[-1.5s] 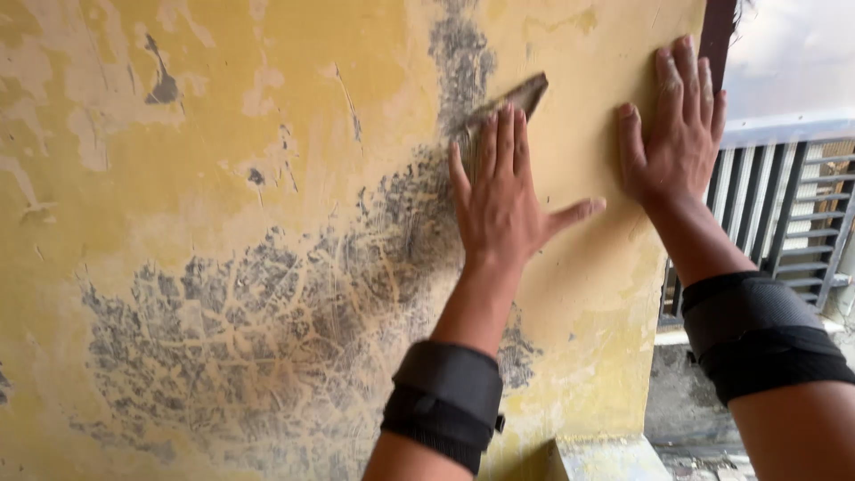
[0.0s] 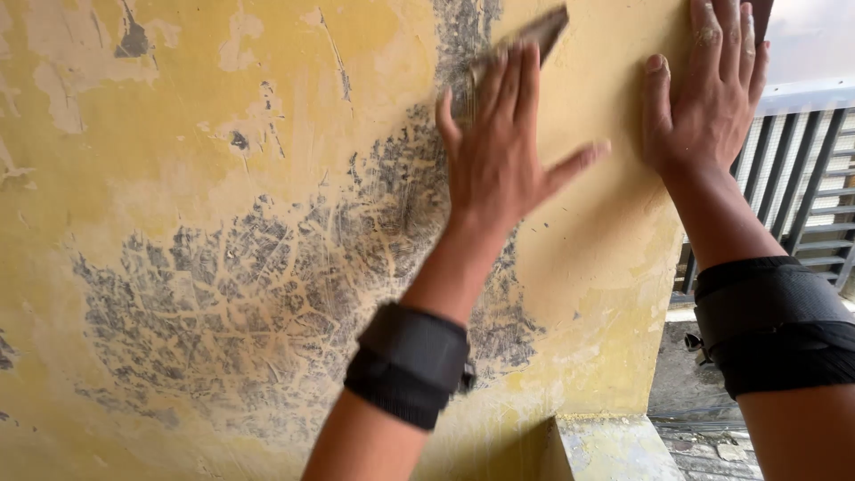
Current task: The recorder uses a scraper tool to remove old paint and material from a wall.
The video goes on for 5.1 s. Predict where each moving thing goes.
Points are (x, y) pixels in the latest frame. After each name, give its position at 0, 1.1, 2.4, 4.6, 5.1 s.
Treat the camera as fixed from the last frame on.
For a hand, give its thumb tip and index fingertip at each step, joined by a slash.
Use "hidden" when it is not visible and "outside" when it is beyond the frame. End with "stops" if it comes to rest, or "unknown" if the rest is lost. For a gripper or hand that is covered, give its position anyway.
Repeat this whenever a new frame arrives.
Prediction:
folded piece of sandpaper: (522, 41) (520, 97) (512, 218) (380, 405) (359, 397)
left hand: (602, 161)/(529, 59) (586, 219)/(521, 110) (578, 307)/(516, 224) (407, 438)/(389, 410) (390, 444)/(358, 407)
right hand: (660, 58)/outside (658, 64)/(701, 1) (674, 70)/(711, 9) unknown

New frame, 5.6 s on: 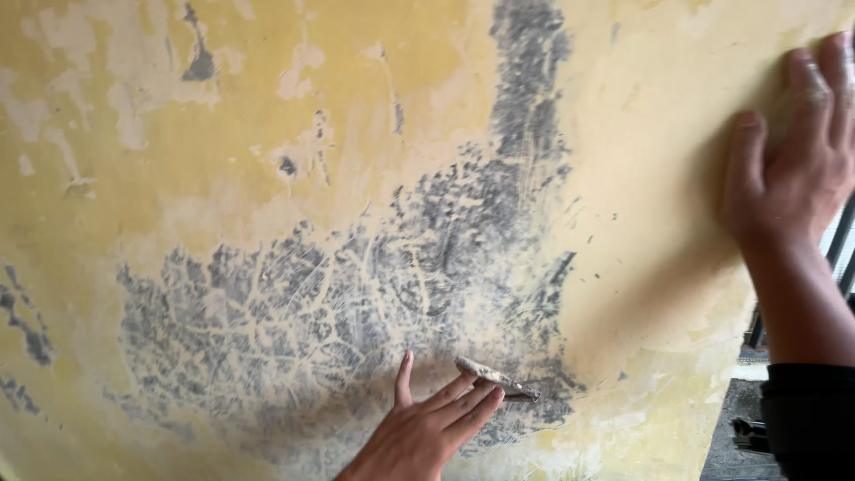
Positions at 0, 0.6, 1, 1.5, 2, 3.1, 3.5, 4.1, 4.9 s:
folded piece of sandpaper: (493, 381) (562, 302) (565, 270) (562, 261) (562, 213) (586, 261) (563, 193) (578, 224) (589, 258)
left hand: (485, 466)/(490, 394) (513, 405)/(563, 314) (515, 384)/(563, 280) (511, 395)/(563, 275) (522, 349)/(570, 229) (557, 391)/(590, 281) (579, 322)/(579, 213) (560, 358)/(581, 245) (556, 374)/(595, 277)
right hand: (760, 117)/(812, 50) (772, 125)/(828, 51) (775, 119)/(829, 48) (769, 129)/(828, 56) (768, 135)/(822, 64) (782, 107)/(848, 32) (799, 104)/outside (779, 95)/(840, 22) (788, 118)/(847, 39)

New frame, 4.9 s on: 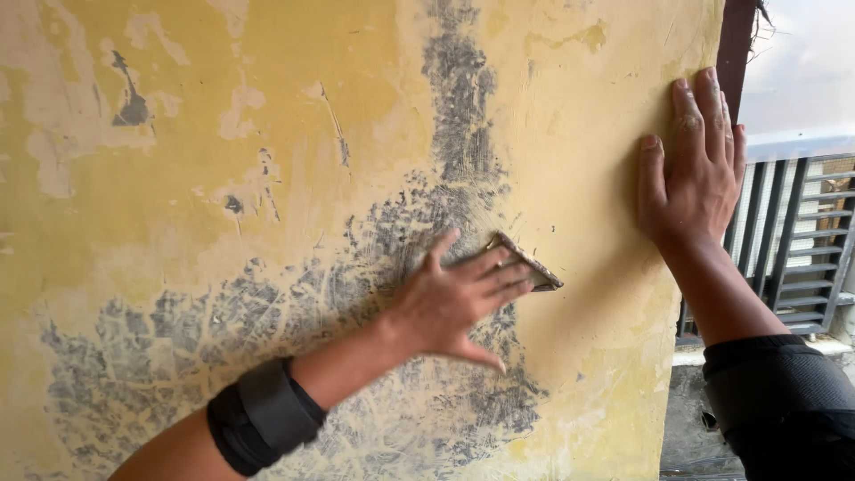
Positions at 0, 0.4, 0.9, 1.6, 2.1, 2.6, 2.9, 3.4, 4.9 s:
folded piece of sandpaper: (520, 266) (526, 245) (493, 229) (519, 238) (529, 259) (504, 240) (501, 270) (478, 301) (176, 418)
left hand: (502, 374)/(527, 282) (523, 363)/(527, 264) (494, 327)/(506, 243) (508, 364)/(527, 252) (515, 382)/(539, 276) (496, 361)/(512, 256) (489, 373)/(504, 277) (483, 381)/(483, 320) outside/(156, 448)

